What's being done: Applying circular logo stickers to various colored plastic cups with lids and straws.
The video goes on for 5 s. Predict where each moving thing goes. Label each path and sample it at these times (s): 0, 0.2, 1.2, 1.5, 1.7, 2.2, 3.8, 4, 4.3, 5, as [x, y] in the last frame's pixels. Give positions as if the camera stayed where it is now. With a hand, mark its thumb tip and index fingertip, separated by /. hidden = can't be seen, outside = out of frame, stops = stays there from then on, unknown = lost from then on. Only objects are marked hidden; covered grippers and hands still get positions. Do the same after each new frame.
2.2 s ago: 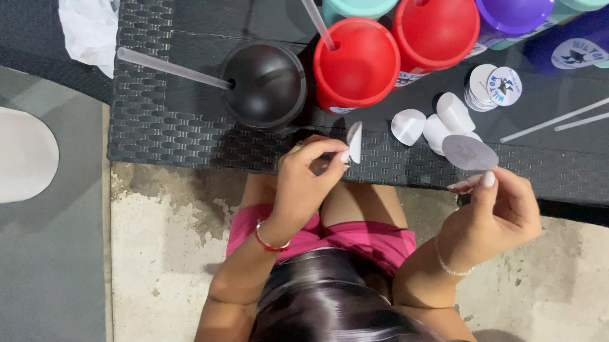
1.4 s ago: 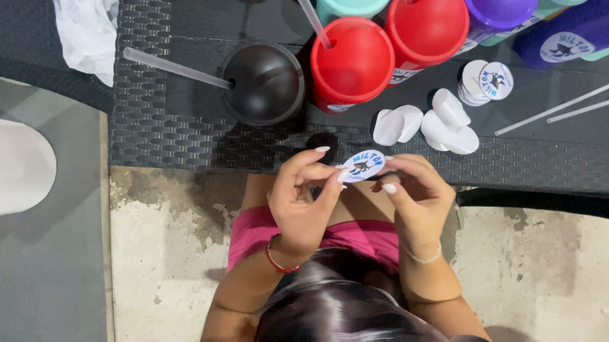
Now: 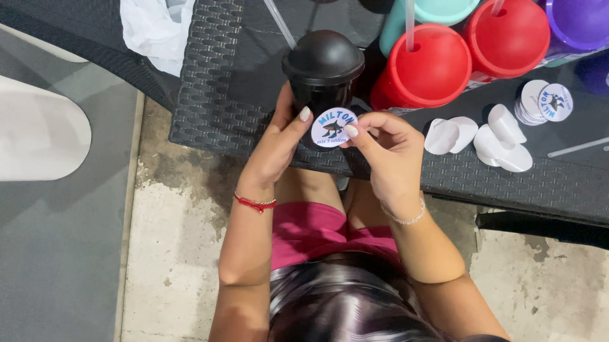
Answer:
black cup with lid and straw: [323, 78] [323, 79] [325, 87] [336, 121] [324, 118] [314, 144] [359, 14] stops
orange cup with lid and straw: hidden hidden hidden hidden hidden hidden hidden outside [304, 171] [399, 222]
round Milton logo sticker: [333, 127] [333, 127] [330, 131] [336, 165] [328, 163] [318, 187] [355, 54] stops
left hand: [309, 109]/[297, 70] [308, 108]/[299, 70] [324, 129]/[300, 71] [310, 153]/[299, 93] [300, 158]/[282, 101] [335, 206]/[300, 138] unknown
right hand: [348, 125]/[352, 127] [347, 124]/[351, 127] [341, 127]/[355, 127] [375, 149]/[364, 110] [329, 173]/[349, 108] [334, 188]/[347, 118] [471, 230]/[494, 197] [458, 233]/[474, 204] [405, 222]/[419, 157] [421, 252]/[435, 203]

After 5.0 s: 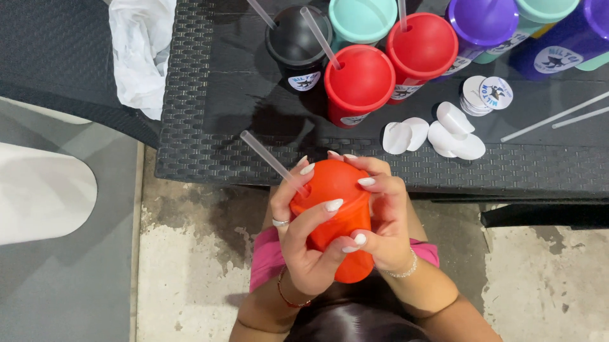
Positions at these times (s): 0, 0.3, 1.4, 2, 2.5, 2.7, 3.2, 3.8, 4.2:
orange cup with lid and straw: [335, 211] [338, 206] [352, 216] [339, 208] [321, 193] [312, 192] [304, 196] [291, 197] [288, 186]
left hand: [347, 237]/[336, 208] [328, 233]/[324, 206] [337, 255]/[323, 226] [335, 247]/[299, 193] [298, 211]/[288, 170] [296, 224]/[302, 193] [294, 223]/[295, 191] [298, 219]/[302, 201] [285, 209]/[294, 203]
right hand: [357, 235]/[365, 190] [357, 240]/[369, 187] [350, 272]/[372, 184] [343, 262]/[362, 177] [327, 230]/[342, 166] [319, 240]/[331, 158] [306, 231]/[316, 173] [300, 239]/[308, 191] [296, 218]/[304, 193]

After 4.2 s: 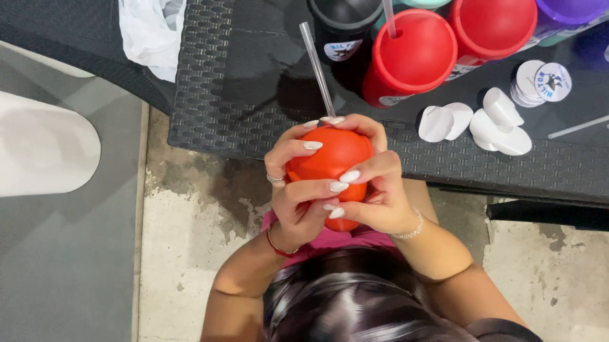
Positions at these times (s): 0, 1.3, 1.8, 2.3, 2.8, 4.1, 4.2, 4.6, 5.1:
orange cup with lid and straw: [331, 171] [310, 120] [311, 107] [293, 79] [307, 103] [337, 90] stops
round Milton logo sticker: [553, 82] [553, 82] [553, 82] [553, 82] [557, 77] [421, 182] [422, 185] [422, 189] [420, 191]
left hand: [326, 197]/[337, 191] [311, 126]/[294, 72] [345, 139]/[277, 93] [333, 109]/[277, 76] [335, 132]/[310, 96] [411, 173]/[414, 171] [412, 176]/[416, 172] [413, 176]/[417, 174] [409, 184]/[412, 176]
right hand: [336, 207]/[351, 181] [294, 159]/[312, 97] [340, 176]/[370, 123] [556, 90]/[572, 67] [538, 90]/[551, 63] [418, 184]/[409, 177] [418, 186]/[411, 181] stops

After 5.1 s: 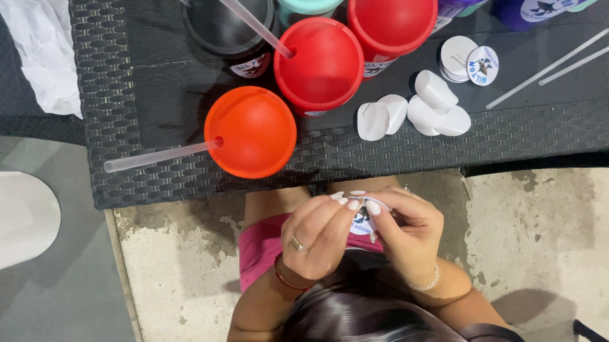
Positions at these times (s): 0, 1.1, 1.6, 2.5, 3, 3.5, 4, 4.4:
round Milton logo sticker: [365, 216] [370, 227] [373, 227] [383, 218] [383, 220] [384, 218] stops
left hand: [352, 212]/[354, 202] [356, 222]/[363, 211] [360, 217]/[346, 217] [365, 218]/[370, 216] [361, 216]/[368, 218] [369, 217]/[371, 220] [365, 213]/[369, 218] [365, 213]/[368, 217]
right hand: [370, 202]/[359, 200] [376, 216]/[368, 213] [374, 221]/[372, 213] [379, 212]/[374, 201] [378, 213]/[373, 202] [379, 210]/[376, 201] stops

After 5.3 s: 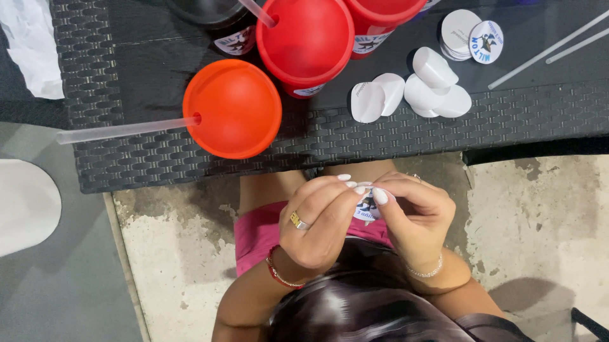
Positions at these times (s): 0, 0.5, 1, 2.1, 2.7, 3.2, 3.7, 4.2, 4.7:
round Milton logo sticker: [368, 202] [368, 205] [370, 210] [366, 212] [370, 217] [371, 215] [370, 211] [362, 203] [361, 203]
left hand: [360, 187]/[360, 194] [359, 191]/[362, 194] [365, 189]/[361, 204] [351, 205]/[359, 205] [358, 219]/[363, 211] [357, 219]/[365, 208] [368, 200]/[365, 210] [365, 202]/[364, 205] [367, 206]/[365, 215]
right hand: [375, 190]/[370, 196] [375, 196]/[369, 197] [378, 199]/[369, 195] [391, 216]/[372, 205] [382, 218]/[374, 207] [386, 221]/[376, 204] [377, 210]/[368, 202] [377, 212]/[371, 203] [377, 205]/[369, 205]

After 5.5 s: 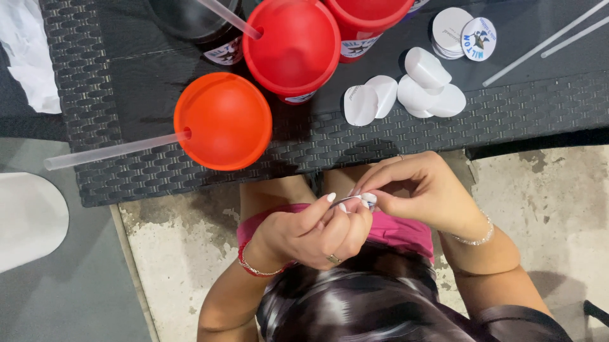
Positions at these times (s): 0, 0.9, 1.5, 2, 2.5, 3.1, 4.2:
orange cup with lid and straw: [223, 121] [223, 121] [223, 121] [223, 121] [218, 128] [213, 131] [227, 158]
round Milton logo sticker: [350, 201] [341, 191] [355, 179] [318, 183] [260, 169] [247, 165] [257, 193]
white sticker backing paper: hidden [362, 186] [407, 101] stops
left hand: [358, 200]/[366, 211] [351, 199]/[357, 208] [325, 184]/[296, 164] [261, 169]/[157, 136] [221, 145]/[177, 92] [205, 142]/[184, 95] [222, 196]/[168, 125]
right hand: [362, 200]/[357, 199] [377, 176]/[371, 176] [399, 155]/[396, 141] [335, 183]/[340, 183] [268, 164]/[279, 165] [256, 158]/[268, 162] [268, 178]/[258, 127]

